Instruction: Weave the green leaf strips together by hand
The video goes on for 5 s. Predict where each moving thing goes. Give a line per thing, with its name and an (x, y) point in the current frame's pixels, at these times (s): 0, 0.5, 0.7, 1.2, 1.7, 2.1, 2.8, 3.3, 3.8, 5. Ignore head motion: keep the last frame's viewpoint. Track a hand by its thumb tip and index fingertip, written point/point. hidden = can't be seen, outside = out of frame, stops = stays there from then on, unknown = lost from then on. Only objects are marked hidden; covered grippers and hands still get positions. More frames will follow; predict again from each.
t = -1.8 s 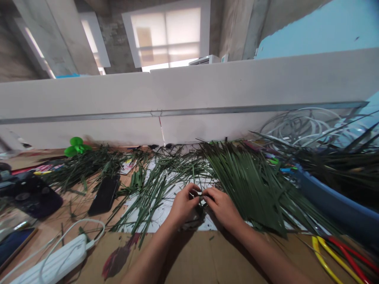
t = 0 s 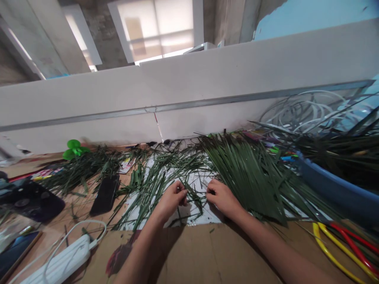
left hand: (190, 190)/(184, 193) (197, 185)/(193, 190) (199, 188)/(195, 193) (198, 186)/(194, 192) (202, 191)/(199, 193) (203, 190)/(196, 188) (203, 192)/(197, 192) (199, 194)/(197, 191) (198, 190)/(194, 192) (195, 190)/(194, 194)
right hand: (210, 194)/(209, 198) (207, 192)/(204, 195) (207, 191)/(201, 193) (203, 197)/(205, 203) (201, 194)/(197, 190) (202, 193)/(201, 195) (203, 184)/(201, 191) (197, 196)/(199, 193) (200, 196)/(200, 189) (202, 189)/(202, 189)

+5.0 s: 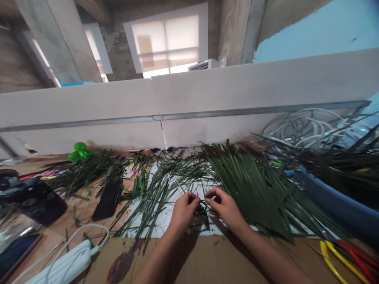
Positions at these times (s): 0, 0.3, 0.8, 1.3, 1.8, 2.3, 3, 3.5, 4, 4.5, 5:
woven green leaf figure: (202, 210) (201, 210) (201, 209) (198, 206) (198, 203) (199, 202) (200, 202) (200, 202) (201, 206) stops
left hand: (199, 199)/(199, 203) (202, 198)/(199, 203) (201, 196)/(199, 203) (191, 191)/(190, 202) (184, 186)/(179, 199) (180, 181)/(186, 194) (181, 180)/(178, 196) (185, 183)/(182, 195) (195, 204)/(194, 207) (195, 205)/(193, 210) (195, 206)/(193, 211)
right hand: (207, 198)/(206, 198) (206, 205)/(204, 204) (206, 202)/(209, 204) (214, 198)/(218, 200) (220, 195)/(222, 198) (222, 193)/(227, 195) (222, 188)/(224, 190) (215, 192)/(217, 192) (208, 198)/(210, 209) (209, 203)/(208, 209) (208, 204)/(209, 210)

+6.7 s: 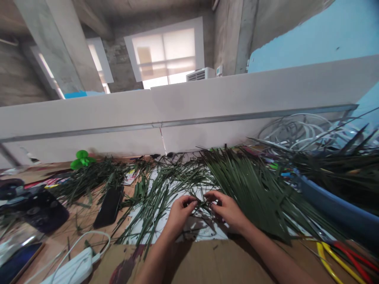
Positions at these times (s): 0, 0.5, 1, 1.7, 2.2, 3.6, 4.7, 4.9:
woven green leaf figure: (202, 205) (204, 208) (202, 212) (204, 211) (206, 214) (205, 211) (200, 204) (197, 203)
left hand: (197, 203)/(198, 203) (199, 208)/(200, 208) (196, 213)/(201, 214) (208, 206)/(202, 209) (206, 218)/(207, 216) (202, 214)/(204, 211) (187, 197)/(186, 201) (184, 195)/(183, 198)
right hand: (212, 206)/(203, 196) (215, 204)/(206, 197) (208, 203)/(214, 216) (207, 202)/(203, 201) (210, 204)/(204, 196) (205, 205)/(211, 211) (208, 202)/(211, 203) (208, 202)/(212, 204)

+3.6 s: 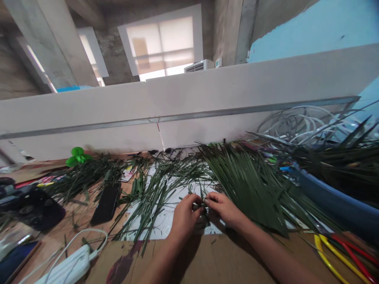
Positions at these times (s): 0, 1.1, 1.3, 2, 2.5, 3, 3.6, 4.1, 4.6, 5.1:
woven green leaf figure: (203, 207) (198, 200) (195, 199) (194, 204) (194, 204) (202, 210) (201, 209) stops
left hand: (200, 209)/(202, 206) (185, 193)/(184, 197) (182, 191)/(180, 194) (182, 189)/(178, 195) (183, 187)/(192, 192) (207, 207)/(205, 204) (202, 204)/(202, 202) (197, 203)/(197, 201) (200, 205)/(202, 201) (204, 202)/(198, 204)
right hand: (203, 201)/(209, 206) (207, 197)/(209, 198) (207, 198)/(211, 199) (209, 201)/(211, 204) (209, 195)/(206, 194) (210, 195)/(207, 194) (207, 202)/(199, 201) (203, 203)/(205, 207) (203, 198)/(206, 203) (206, 193)/(207, 203)

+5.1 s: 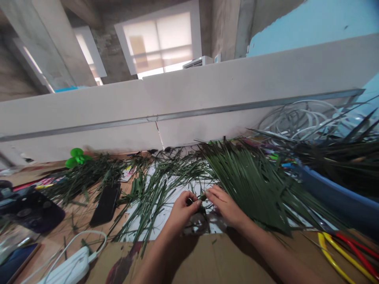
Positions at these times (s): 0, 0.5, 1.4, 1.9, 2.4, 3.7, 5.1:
woven green leaf figure: (200, 206) (199, 205) (203, 198) (205, 199) (205, 199) (203, 210) (198, 171)
left hand: (203, 201)/(197, 204) (194, 199)/(191, 201) (182, 186)/(177, 195) (179, 185)/(174, 194) (177, 184)/(173, 194) (201, 189)/(201, 197) (200, 166)/(197, 172)
right hand: (206, 192)/(207, 203) (207, 193)/(212, 200) (218, 189)/(220, 192) (220, 186)/(225, 188) unknown

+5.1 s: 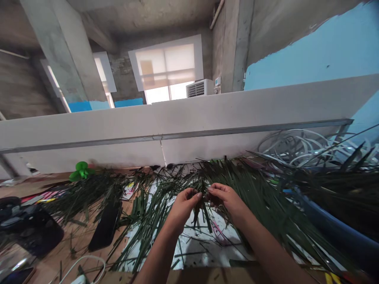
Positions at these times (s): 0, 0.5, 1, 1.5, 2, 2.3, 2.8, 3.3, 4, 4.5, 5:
woven green leaf figure: (202, 197) (201, 200) (201, 196) (202, 197) (204, 194) (201, 197) (203, 195) (209, 201) (207, 196) (206, 195) (202, 194)
left hand: (204, 193)/(201, 198) (203, 192)/(197, 196) (202, 194)/(198, 197) (207, 198)/(205, 194) (208, 201)/(206, 195) (200, 200)/(201, 196) (203, 192)/(204, 196) (211, 205)/(208, 206) (207, 199)/(206, 201) (205, 194)/(206, 204) (200, 191)/(201, 196)
right hand: (207, 188)/(210, 195) (203, 195)/(206, 197) (208, 192)/(210, 195) (206, 193)/(209, 194) (208, 198)/(210, 197) (211, 193)/(213, 193) (212, 195)/(214, 194) (215, 186)/(215, 188) (225, 191)/(212, 178) (210, 195)/(205, 191) (212, 194)/(210, 194)

